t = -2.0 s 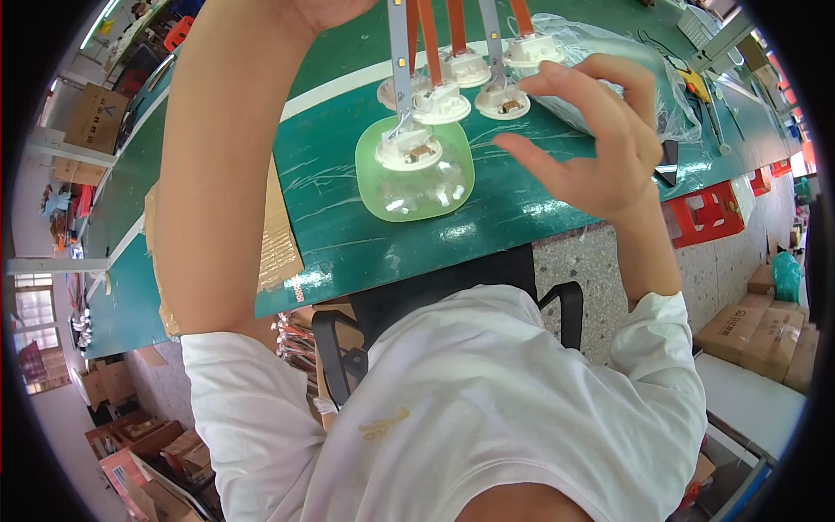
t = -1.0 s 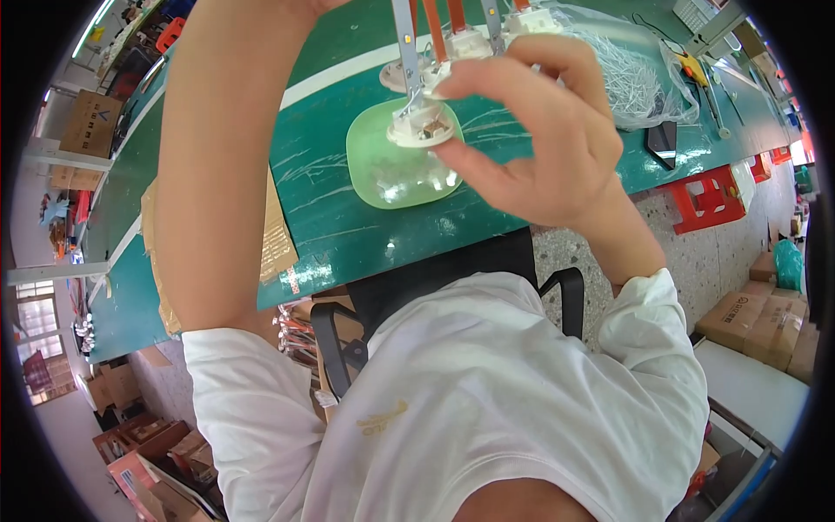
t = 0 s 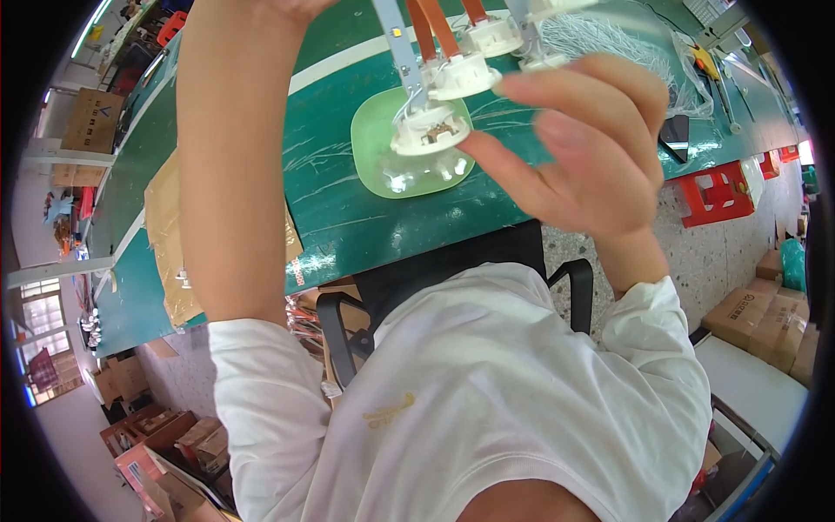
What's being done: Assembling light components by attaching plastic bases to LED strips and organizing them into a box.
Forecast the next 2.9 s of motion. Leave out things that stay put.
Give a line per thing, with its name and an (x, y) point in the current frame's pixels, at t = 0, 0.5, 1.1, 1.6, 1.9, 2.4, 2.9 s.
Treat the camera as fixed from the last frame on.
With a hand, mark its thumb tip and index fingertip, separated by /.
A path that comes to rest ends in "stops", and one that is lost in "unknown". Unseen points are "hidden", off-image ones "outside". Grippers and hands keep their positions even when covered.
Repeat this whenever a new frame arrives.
bunch of LED strips with white bases: (437, 29) (432, 45) (452, 65) (405, 92) (435, 132) (435, 144) (410, 96)
right hand: (482, 125)/(512, 88) (456, 200)/(520, 144) (489, 186)/(502, 169) (510, 180)/(537, 93) (539, 261)/(541, 139) (520, 254)/(505, 125) (521, 203)/(495, 103)

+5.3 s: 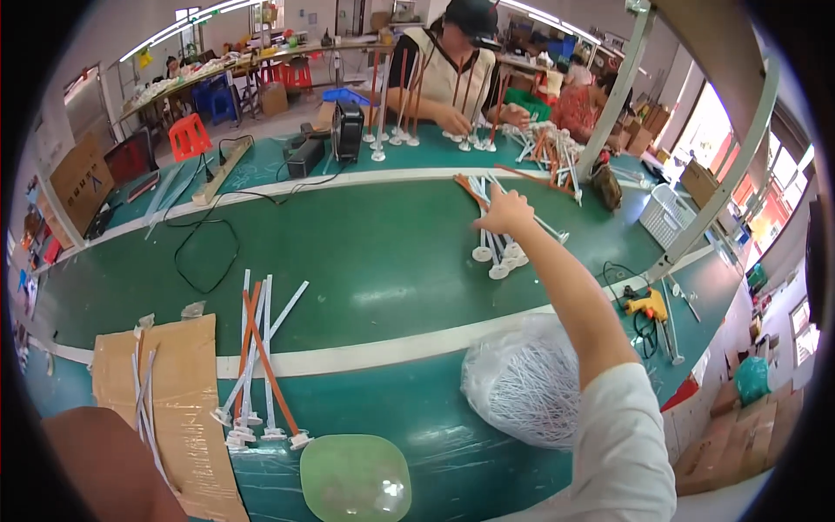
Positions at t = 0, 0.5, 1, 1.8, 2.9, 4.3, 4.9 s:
large bunch of LED strips with white bases: (498, 232) (502, 227) (507, 216) (458, 219) (347, 322) stops
right hand: (489, 225)/(508, 191) (500, 222)/(514, 221) (500, 207)/(513, 194) (434, 198)/(455, 180) (578, 223)/(577, 202) (523, 187)/(535, 184) (520, 159)/(535, 166)

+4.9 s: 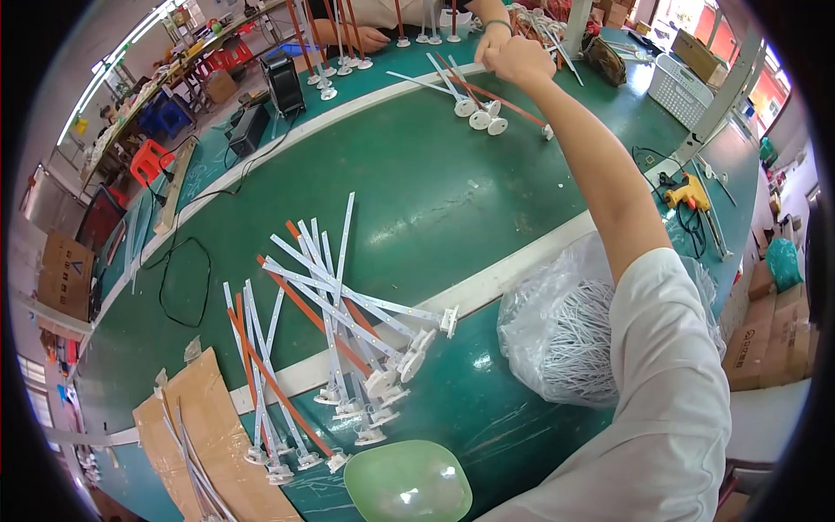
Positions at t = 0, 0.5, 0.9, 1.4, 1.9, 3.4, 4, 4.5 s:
small bunch of LED strips with white bases: (470, 94) (465, 94) (488, 64) (499, 84) (273, 264) (279, 394) hidden hidden
LED strip with orange back and white base: hidden hidden hidden hidden hidden (304, 390) (270, 469) (282, 482)
left hand: outside/(225, 521) outside/(226, 520) outside/(223, 518) (218, 514)/(232, 515) outside/(227, 518) (276, 450)/(260, 441) outside/(322, 494) outside
right hand: (492, 48)/(514, 52) (458, 100)/(469, 92) (463, 63)/(466, 70) (458, 54)/(488, 51) (197, 167)/(212, 173) (340, 416)/(324, 400) (370, 507)/(357, 514) outside

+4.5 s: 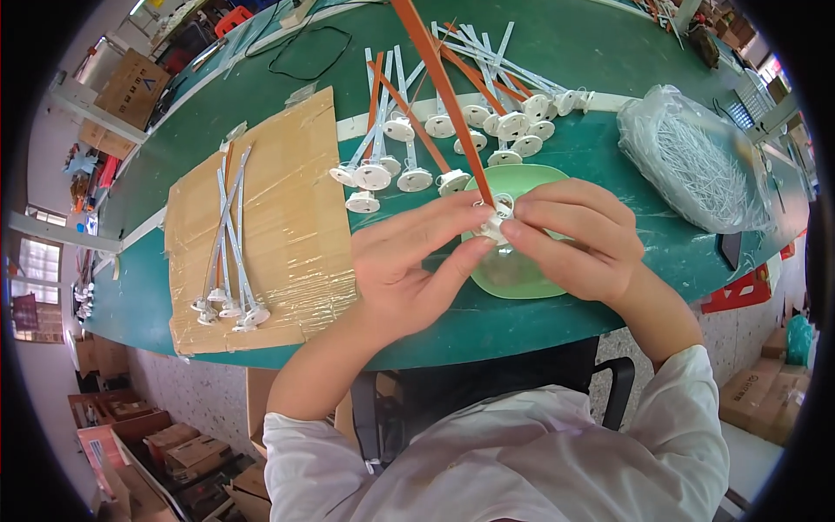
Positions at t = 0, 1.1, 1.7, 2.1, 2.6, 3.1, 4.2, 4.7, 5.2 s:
LED strip with orange back and white base: (446, 98) (458, 117) (455, 106) (453, 127) (437, 114) (397, 128) (423, 124) (395, 106) (412, 117)
left hand: (485, 239)/(484, 199) (462, 241)/(487, 172) (452, 220)/(482, 172) (457, 200)/(466, 140) (471, 187)/(486, 160) (454, 206)/(459, 184) (478, 186)/(478, 156) (465, 173)/(468, 144) (472, 197)/(480, 167)
right hand: (524, 231)/(516, 223) (508, 245)/(510, 240) (513, 216)/(511, 209) (512, 191)/(504, 186) (678, 224)/(700, 145) unknown

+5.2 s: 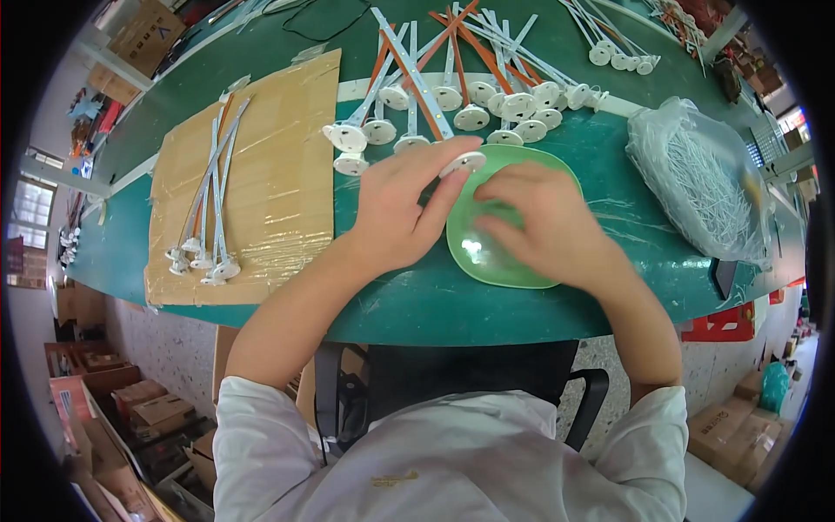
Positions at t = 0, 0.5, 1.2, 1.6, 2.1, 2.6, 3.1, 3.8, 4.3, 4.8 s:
LED strip with orange back and white base: (415, 81) (421, 88) (435, 95) (437, 94) (427, 106) (415, 116) (383, 130) (405, 84) (234, 166) (229, 166)
left hand: (465, 172)/(478, 142) (457, 178)/(471, 149) (471, 187)/(488, 161) (467, 205)/(485, 171) (470, 223)/(487, 196) (464, 227)/(468, 196) (460, 220)/(481, 157) (465, 215)/(474, 161) (253, 214)/(261, 197) (300, 206)/(302, 181)
right hand: (494, 224)/(485, 195) (480, 239)/(480, 222) (480, 359)/(473, 345) (521, 220)/(516, 194) (498, 221)/(513, 192) (495, 227)/(497, 215) (509, 219)/(518, 212) (497, 218)/(494, 202) (503, 77)/(491, 64) (426, 98)/(421, 90)

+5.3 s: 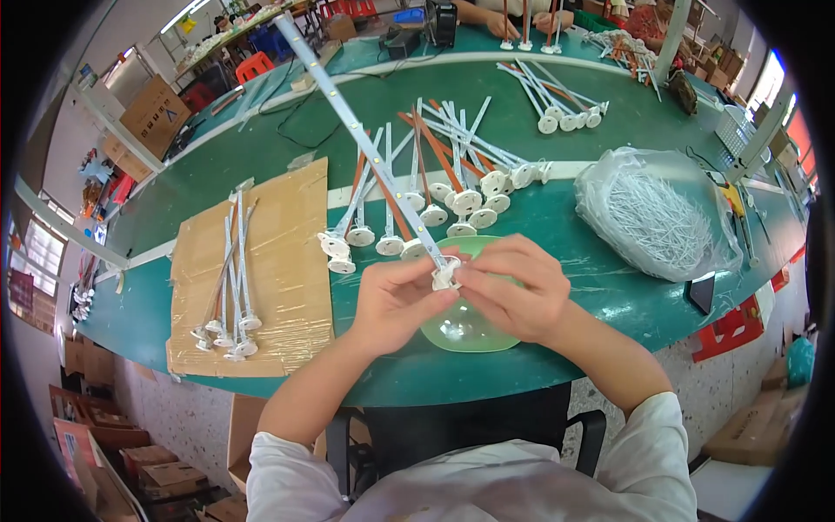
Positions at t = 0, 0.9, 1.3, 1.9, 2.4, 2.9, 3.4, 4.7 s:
LED strip with orange back and white base: (365, 144) (418, 187) (360, 177) (369, 186) (386, 199) (369, 197) (362, 213) (372, 268)
left hand: (454, 295)/(461, 250) (443, 286)/(462, 247) (410, 237)/(417, 213) (425, 263)/(431, 228) (399, 277)/(430, 231) (348, 265)/(403, 217) (374, 284)/(404, 220) (429, 345)/(442, 270)
right hand: (468, 283)/(464, 272) (470, 276)/(467, 270) (473, 300)/(464, 287) (480, 307)/(475, 297) (449, 293)/(479, 271) (445, 302)/(446, 291) (457, 301)/(459, 297) (463, 306)/(465, 306)

